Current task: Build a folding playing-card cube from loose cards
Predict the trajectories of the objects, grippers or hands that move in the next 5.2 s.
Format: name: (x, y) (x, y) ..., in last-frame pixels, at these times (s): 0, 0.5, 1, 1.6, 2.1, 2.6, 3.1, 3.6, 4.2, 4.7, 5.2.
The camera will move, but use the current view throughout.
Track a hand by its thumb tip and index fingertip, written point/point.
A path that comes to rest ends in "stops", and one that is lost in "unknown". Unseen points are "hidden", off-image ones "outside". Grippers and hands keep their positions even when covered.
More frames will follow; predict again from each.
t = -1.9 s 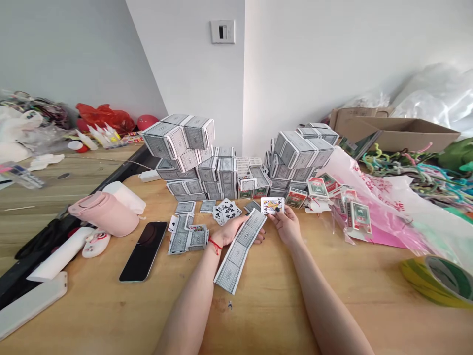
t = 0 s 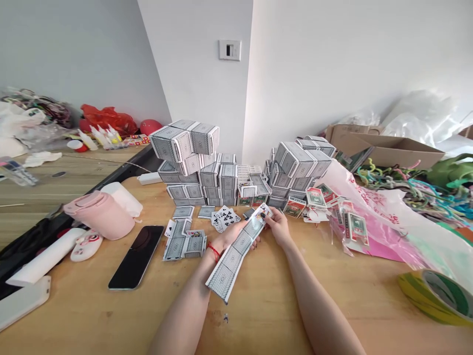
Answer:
long strip of linked playing cards: (234, 259) (231, 255) (232, 257) (232, 260) (233, 263) (240, 262) (241, 270) (241, 273) (231, 251) (236, 244) (233, 243)
joker playing card: (262, 214) (258, 212) (256, 216) (255, 220) (248, 220) hidden hidden hidden hidden hidden hidden
left hand: (252, 221)/(261, 231) (248, 219)/(257, 231) (248, 220)/(258, 232) (248, 219)/(259, 234) (243, 216)/(253, 228) (250, 219)/(251, 230) (248, 220)/(247, 226) (248, 219)/(240, 229) (230, 210)/(240, 211) (219, 203)/(233, 199) (214, 203)/(226, 200)
right hand: (263, 215)/(264, 208) (262, 213)/(260, 210) (256, 218)/(258, 222) (257, 220)/(257, 223) (253, 234)/(245, 219) (257, 215)/(252, 224) (252, 221)/(249, 228) (251, 222)/(253, 234) (256, 218)/(254, 219) (242, 234)/(244, 216) (240, 236)/(245, 222)

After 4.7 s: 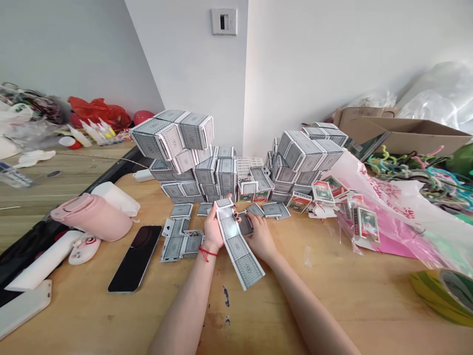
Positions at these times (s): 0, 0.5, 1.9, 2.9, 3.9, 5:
long strip of linked playing cards: (237, 246) (234, 244) (255, 229) (252, 225) (249, 224) (246, 224)
picture playing card with grey back: (245, 225) (244, 223) (280, 208) (283, 210) (277, 210) (283, 215)
left hand: (218, 202)/(233, 197) (212, 202)/(225, 199) (254, 235)/(244, 203) (253, 231)/(239, 201) (249, 228)/(238, 202) (246, 225)/(242, 205)
right hand: (243, 233)/(245, 214) (241, 235)/(246, 220) (279, 213)/(278, 211) (280, 212)/(280, 211) (281, 213)/(281, 214) (290, 212)/(281, 209)

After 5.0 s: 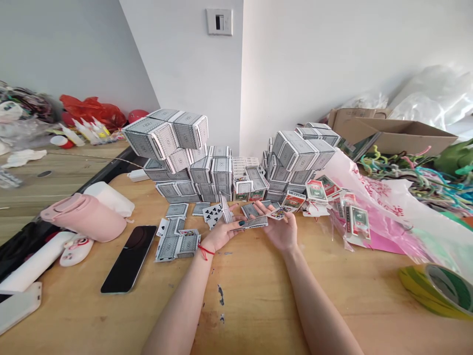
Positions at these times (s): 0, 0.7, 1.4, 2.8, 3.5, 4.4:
right hand: (284, 211)/(274, 208) (279, 212)/(272, 209) (286, 211)/(274, 207) (281, 212)/(269, 206) (272, 214)/(264, 205) (278, 212)/(272, 200)

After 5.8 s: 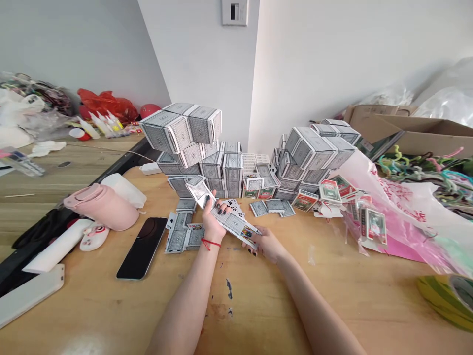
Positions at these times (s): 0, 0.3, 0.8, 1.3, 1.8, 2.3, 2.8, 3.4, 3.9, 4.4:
long strip of linked playing cards: (226, 217) (228, 218) (227, 218) (224, 217) (227, 216) (227, 217) (229, 219) (234, 223) (235, 219) (241, 224)
left hand: (211, 197)/(216, 192) (219, 198)/(222, 191) (218, 198)/(224, 191) (216, 198)/(221, 191) (222, 200)/(227, 192) (223, 201)/(225, 193) (226, 204)/(228, 198) (232, 212)/(232, 207) (231, 206)/(229, 195) (229, 202)/(248, 202)
right hand: (247, 236)/(246, 236) (247, 237)/(246, 238) (247, 240)/(246, 233) (249, 237)/(242, 232) (244, 231)/(242, 236) (244, 229)/(244, 236) (247, 222)/(246, 230) (258, 219)/(258, 238) (261, 216)/(264, 235) (274, 213)/(281, 206)

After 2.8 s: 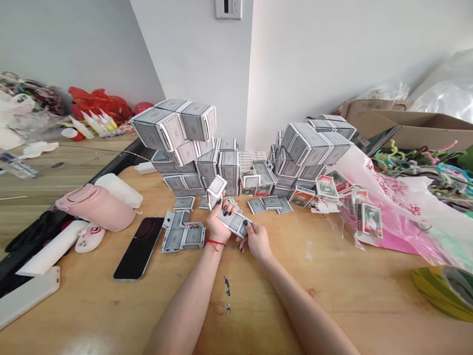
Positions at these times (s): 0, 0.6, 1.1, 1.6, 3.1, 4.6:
long strip of linked playing cards: (226, 217) (231, 221) (232, 217) (238, 221) (253, 245) (246, 257)
grey-backed playing card: (271, 202) (271, 202) (271, 202) (271, 202) (250, 210) (258, 208)
left hand: (223, 202)/(224, 196) (228, 210)/(229, 205) (228, 204)/(226, 193) (225, 200)/(245, 199) (235, 202)/(243, 197) (241, 201)/(247, 204)
right hand: (244, 220)/(243, 228) (255, 217)/(255, 235) (258, 213)/(261, 233) (271, 210)/(278, 203) (254, 224)/(254, 206) (261, 213)/(261, 206)

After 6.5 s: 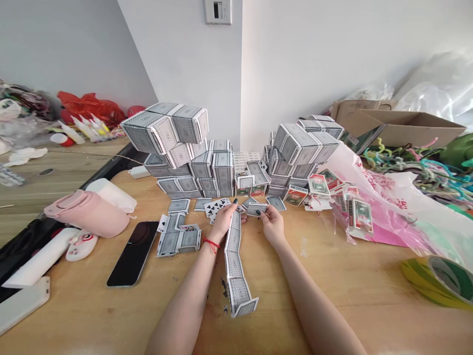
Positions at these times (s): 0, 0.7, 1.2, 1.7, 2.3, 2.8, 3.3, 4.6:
long strip of linked playing cards: (234, 265) (238, 266) (238, 267) (250, 264) (247, 261) (243, 262) (241, 264) (231, 229)
grey-backed playing card: (276, 203) (276, 203) (276, 203) (276, 203) (276, 203) (276, 203) (276, 203) (267, 199)
left hand: (240, 203)/(240, 210) (241, 205)/(242, 211) (242, 206)/(247, 211) (240, 206)/(247, 207) (248, 218)/(252, 216) (246, 221)/(246, 227) (244, 212)/(249, 207) (203, 204)/(203, 198)
right hand: (259, 212)/(258, 208) (256, 214)/(254, 210) (257, 215)/(255, 211) (256, 215)/(251, 210) (257, 215)/(254, 210) (257, 213)/(254, 206) (265, 210)/(253, 205) (272, 205)/(269, 200)

